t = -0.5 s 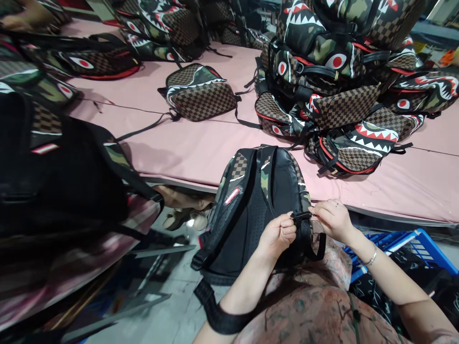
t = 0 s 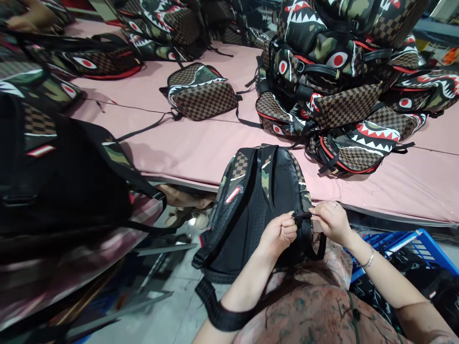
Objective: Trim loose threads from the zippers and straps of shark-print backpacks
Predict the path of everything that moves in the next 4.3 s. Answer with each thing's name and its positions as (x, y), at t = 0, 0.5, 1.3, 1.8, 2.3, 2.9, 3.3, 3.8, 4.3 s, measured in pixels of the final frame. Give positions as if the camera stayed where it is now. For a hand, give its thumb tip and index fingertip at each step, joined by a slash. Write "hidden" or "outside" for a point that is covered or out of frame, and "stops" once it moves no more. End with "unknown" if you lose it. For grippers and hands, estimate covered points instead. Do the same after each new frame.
red thread snips: (313, 217) (316, 216) (317, 214) (314, 219) (313, 215) (318, 215) (323, 205) (326, 212) (323, 215)
left hand: (294, 215)/(286, 219) (295, 214)/(287, 219) (298, 214)/(292, 218) (297, 214)/(292, 219) (297, 213)/(291, 219) (294, 213)/(295, 216) (295, 210)/(296, 218) (307, 221)/(304, 217) (304, 221)/(302, 217)
right hand: (312, 216)/(309, 214) (315, 217)/(311, 211) (316, 216)/(311, 211) (317, 216)/(312, 211) (316, 214)/(311, 210) (311, 218)/(308, 207) (313, 204)/(312, 211) (322, 213)/(319, 208) (321, 216)/(316, 214)

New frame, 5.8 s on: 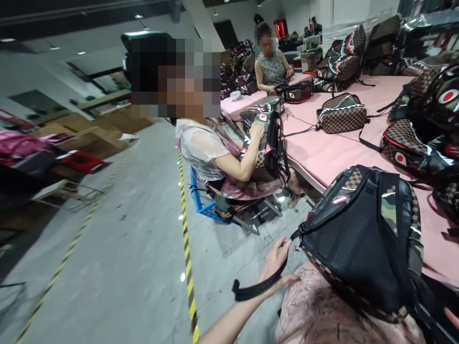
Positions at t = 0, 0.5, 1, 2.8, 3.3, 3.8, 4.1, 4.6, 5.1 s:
shark-print backpack with black straps: hidden (362, 241) (366, 234) (365, 218) (389, 226) (393, 246) (399, 239) (401, 241) (397, 239)
red thread snips: hidden hidden hidden hidden (421, 236) (436, 254) (439, 273) (433, 251) (432, 243)

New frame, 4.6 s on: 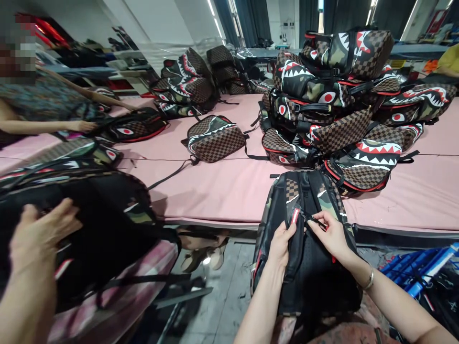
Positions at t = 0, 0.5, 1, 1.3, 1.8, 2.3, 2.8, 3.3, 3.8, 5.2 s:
shark-print backpack with black straps: (307, 241) (305, 241) (305, 242) (303, 242) (301, 240) (297, 239) (295, 242) (294, 242) (297, 240) (300, 241)
red thread snips: (324, 232) (322, 226) (318, 210) (323, 207) (312, 201) (303, 197) (295, 204) (292, 207) (296, 201) (315, 216)
left hand: (298, 224)/(297, 220) (298, 225)/(298, 220) (296, 224)/(298, 219) (293, 230)/(291, 218) (288, 233)/(289, 221) (288, 232)/(288, 219) (289, 233)/(289, 219) (289, 235)/(287, 218) (276, 220)/(281, 217) (272, 206)/(292, 206)
right hand: (310, 222)/(313, 221) (310, 216)/(312, 219) (305, 211)/(307, 212) (304, 207)/(304, 204) (298, 209)/(298, 206) (298, 208)/(297, 206) (289, 217)/(289, 215) (286, 219)/(286, 215) (294, 205)/(291, 201) (312, 217)/(309, 212)

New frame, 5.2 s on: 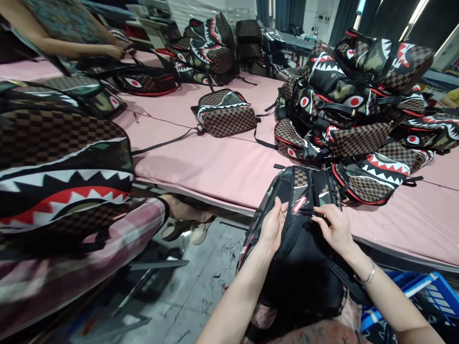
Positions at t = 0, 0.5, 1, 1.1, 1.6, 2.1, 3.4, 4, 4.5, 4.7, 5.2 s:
red thread snips: (321, 217) (316, 221) (317, 224) (317, 224) (314, 221) (314, 246) (309, 252) (325, 259) (341, 218) (347, 218) (346, 210)
left hand: (280, 197)/(300, 202) (286, 198)/(304, 200) (288, 200)/(306, 201) (289, 201)/(305, 201) (292, 203)/(307, 205) (300, 221)/(296, 210) (305, 214)/(308, 210) (254, 225)/(249, 233) (323, 204)/(325, 200) (332, 204)/(335, 195) (321, 197)/(321, 198)
right hand: (317, 218)/(315, 212) (316, 224)/(313, 216) (317, 226)/(314, 219) (318, 227)/(315, 220) (313, 224)/(311, 219) (303, 218)/(306, 221) (297, 225)/(303, 226) (310, 228)/(310, 230) (330, 196)/(332, 201) (335, 195)/(336, 201) (343, 201)/(342, 199)

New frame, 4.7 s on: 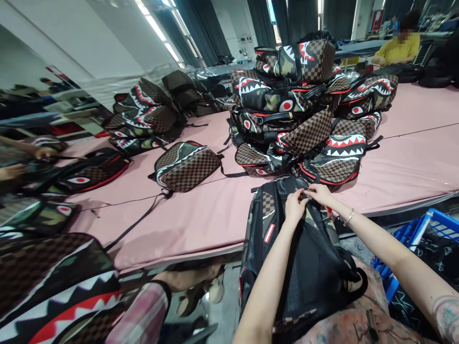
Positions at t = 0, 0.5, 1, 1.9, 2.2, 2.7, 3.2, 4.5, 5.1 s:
shark-print backpack with black straps: (296, 251) (292, 249) (292, 249) (291, 247) (292, 248) (290, 251) (291, 250) (279, 243) (252, 214)
red thread snips: (324, 205) (320, 199) (316, 198) (327, 207) (317, 210) (309, 195) (306, 198) (326, 203) (307, 234)
left hand: (306, 200)/(305, 192) (295, 199)/(297, 200) (297, 199)/(297, 200) (316, 208)/(303, 197) (303, 208)/(299, 200) (293, 212)/(293, 203) (293, 213)/(293, 203) (222, 256)/(229, 247) (184, 240)/(159, 223)
right hand: (305, 191)/(309, 196) (314, 193)/(313, 191) (310, 195)/(311, 194) (313, 188)/(311, 188) (299, 199)/(302, 202) (304, 196)/(302, 194) (300, 199)/(299, 198) (321, 200)/(315, 191) (307, 223)/(304, 208)

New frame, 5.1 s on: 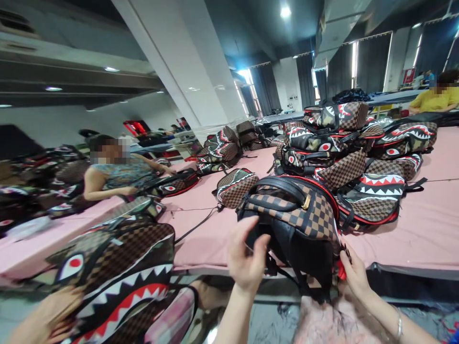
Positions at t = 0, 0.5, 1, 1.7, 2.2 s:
shark-print backpack with black straps: (293, 234) (303, 229) (304, 228) (294, 236) (274, 229)
red thread snips: (342, 266) (355, 236) (333, 220) (336, 245) (326, 200)
left hand: (262, 235)/(252, 219) (315, 213)/(315, 218) (309, 204)/(311, 207) (229, 207)/(237, 198) (264, 249)/(243, 234)
right hand: (342, 254)/(339, 238) (351, 236)/(347, 227) (328, 222)/(329, 218) (328, 247)/(324, 229) (317, 179)/(317, 175)

